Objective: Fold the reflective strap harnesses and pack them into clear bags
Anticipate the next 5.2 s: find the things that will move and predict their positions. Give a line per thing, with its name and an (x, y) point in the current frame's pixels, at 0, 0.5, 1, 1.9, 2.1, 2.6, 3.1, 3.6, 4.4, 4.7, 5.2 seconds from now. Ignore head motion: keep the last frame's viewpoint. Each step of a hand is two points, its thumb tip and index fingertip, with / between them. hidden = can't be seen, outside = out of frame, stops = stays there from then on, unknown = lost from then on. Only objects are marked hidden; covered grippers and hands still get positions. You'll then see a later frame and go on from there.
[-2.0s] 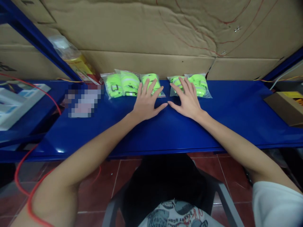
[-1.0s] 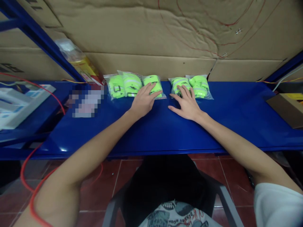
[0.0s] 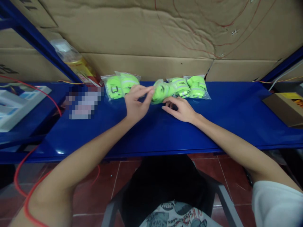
neon green reflective harness: (160, 92) (164, 94) (160, 93) (167, 81) (164, 85) (159, 86) (163, 95) (156, 82) stops
neon green reflective harness: (130, 83) (130, 83) (130, 83) (130, 83) (130, 83) (130, 83) (130, 83) (131, 83) (179, 88) (172, 92) (161, 88)
clear plastic zip bag: (160, 91) (164, 97) (160, 93) (171, 79) (169, 83) (182, 77) (208, 62) (212, 78) (213, 86) stops
clear plastic zip bag: (129, 81) (129, 81) (129, 81) (129, 81) (129, 81) (129, 81) (129, 81) (130, 83) (185, 84) (175, 91) (163, 88)
left hand: (155, 90)/(156, 89) (164, 101)/(159, 101) (160, 96)/(157, 88) (154, 92)/(158, 88) (156, 98)/(161, 90) (154, 89)/(150, 89) (160, 102)/(157, 88) (138, 89)/(126, 76) (165, 105)/(164, 97) (170, 110)/(170, 106) (168, 108)/(164, 110)
right hand: (163, 107)/(165, 106) (167, 103)/(172, 111) (171, 97)/(169, 103) (191, 78)/(184, 79) (185, 82)/(184, 84) (201, 70)/(203, 77) (202, 73)/(208, 76) (208, 78)/(209, 73) (176, 93)/(184, 79) (167, 101)/(180, 98) (167, 103)/(168, 107)

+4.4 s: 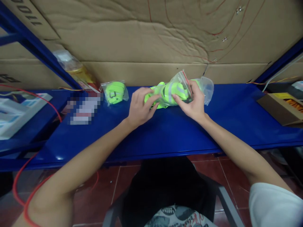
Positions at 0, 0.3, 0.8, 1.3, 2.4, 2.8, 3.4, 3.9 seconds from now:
neon green reflective harness: (173, 92) (167, 96) (157, 92) (158, 93) (160, 94) (163, 94) (159, 94) (171, 91)
clear plastic zip bag: (176, 89) (168, 96) (158, 93) (158, 95) (161, 96) (163, 96) (159, 93) (170, 92)
left hand: (162, 108)/(161, 101) (167, 113)/(168, 109) (165, 111)/(161, 113) (163, 110)/(163, 111) (159, 108)/(158, 111) (151, 99)/(148, 103) (138, 88)/(139, 92) (155, 101)/(156, 91)
right hand: (172, 97)/(179, 83) (164, 105)/(177, 101) (163, 106)/(165, 110) (164, 108)/(165, 110) (172, 105)/(174, 107) (176, 97)/(174, 95) (175, 92)/(176, 92) (186, 82)/(186, 84)

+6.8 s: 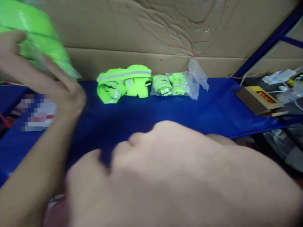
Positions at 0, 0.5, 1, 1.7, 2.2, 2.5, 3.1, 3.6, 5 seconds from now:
neon green reflective harness: (103, 76) (122, 64) (150, 87) (140, 90) (138, 95) (138, 94) (136, 93) (138, 96) (140, 95)
clear plastic zip bag: (100, 74) (119, 59) (153, 84) (142, 90) (141, 96) (140, 95) (139, 95) (141, 97) (135, 96)

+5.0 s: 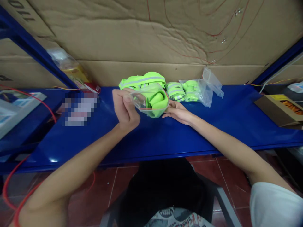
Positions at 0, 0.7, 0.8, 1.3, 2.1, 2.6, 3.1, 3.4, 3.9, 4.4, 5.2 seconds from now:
neon green reflective harness: (154, 100) (170, 97) (170, 97) (158, 92) (134, 93) (134, 89) hidden hidden hidden hidden hidden
neon green reflective harness: (176, 91) (176, 91) (176, 91) (176, 91) (176, 91) (176, 84) (163, 95) (160, 98) (165, 96) stops
clear plastic zip bag: (149, 101) (169, 98) (169, 98) (182, 84) (207, 76) (211, 78) stops
clear plastic zip bag: (176, 91) (176, 91) (176, 91) (176, 91) (176, 91) (176, 84) (162, 95) (161, 97) (165, 97) stops
left hand: (130, 98)/(138, 98) (157, 107)/(153, 105) (160, 112)/(160, 97) (149, 99)/(151, 90) (143, 99)/(142, 88) (149, 99)/(150, 90) (146, 97)/(144, 104) (149, 99)/(146, 105) (162, 114)/(163, 115) (161, 112)/(161, 116) (150, 106)/(148, 107)
right hand: (161, 113)/(160, 105) (180, 87)/(181, 86) (181, 86)/(181, 87) (194, 79)/(197, 81) (210, 78)/(203, 70) (184, 86)/(180, 81) (179, 88)/(175, 85) (170, 95)/(175, 97) (159, 114)/(168, 112) (163, 111)/(165, 113) (172, 107)/(175, 110)

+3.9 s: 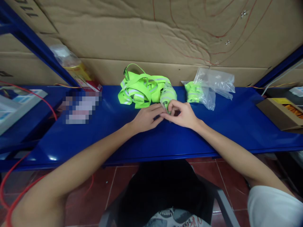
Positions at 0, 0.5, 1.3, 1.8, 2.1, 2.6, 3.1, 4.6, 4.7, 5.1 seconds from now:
neon green reflective harness: (168, 96) (169, 96) (169, 98) (167, 95) (165, 97) (169, 99) (167, 101) (144, 90) stops
clear plastic zip bag: (168, 97) (170, 98) (168, 98) (167, 96) (165, 97) (169, 99) (169, 99) (216, 69) (217, 74) (219, 87)
left hand: (164, 115)/(165, 116) (163, 113)/(163, 116) (152, 106)/(151, 107) (159, 106)/(160, 99) (163, 109)/(158, 100) (156, 106)/(159, 99) (165, 113)/(160, 101) (147, 96)/(148, 84) (150, 99)/(150, 85) (151, 98)/(149, 85)
right hand: (162, 114)/(171, 112) (166, 111)/(167, 114) (175, 108)/(178, 111) (174, 104)/(176, 108) (166, 112)/(166, 116) (178, 97)/(181, 85) (181, 89)/(182, 93) (217, 79)/(231, 63) unknown

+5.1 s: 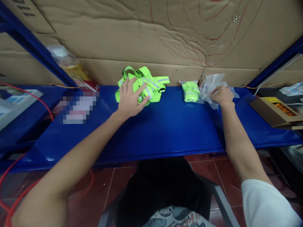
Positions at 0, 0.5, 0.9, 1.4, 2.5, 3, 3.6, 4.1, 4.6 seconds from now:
neon green reflective harness: (191, 91) (189, 90) (179, 93) (181, 80) (174, 105) (170, 104) (173, 96) stops
clear plastic zip bag: (191, 91) (189, 88) (179, 92) (181, 80) (173, 102) (169, 103) (171, 98) stops
left hand: (149, 98)/(147, 85) (153, 101)/(150, 83) (160, 113)/(166, 109) (163, 116)/(167, 114) (162, 111)/(160, 112) (157, 109)/(157, 109) (161, 108)/(160, 108) (165, 113)/(162, 112) (163, 110)/(162, 109)
right hand: (208, 95)/(211, 93) (181, 101)/(185, 89) (183, 103)/(176, 89) (193, 87)/(190, 79) (178, 100)/(173, 95) (163, 115)/(164, 105) (164, 111)/(166, 111) (164, 108)/(164, 111) (165, 108)/(164, 111)

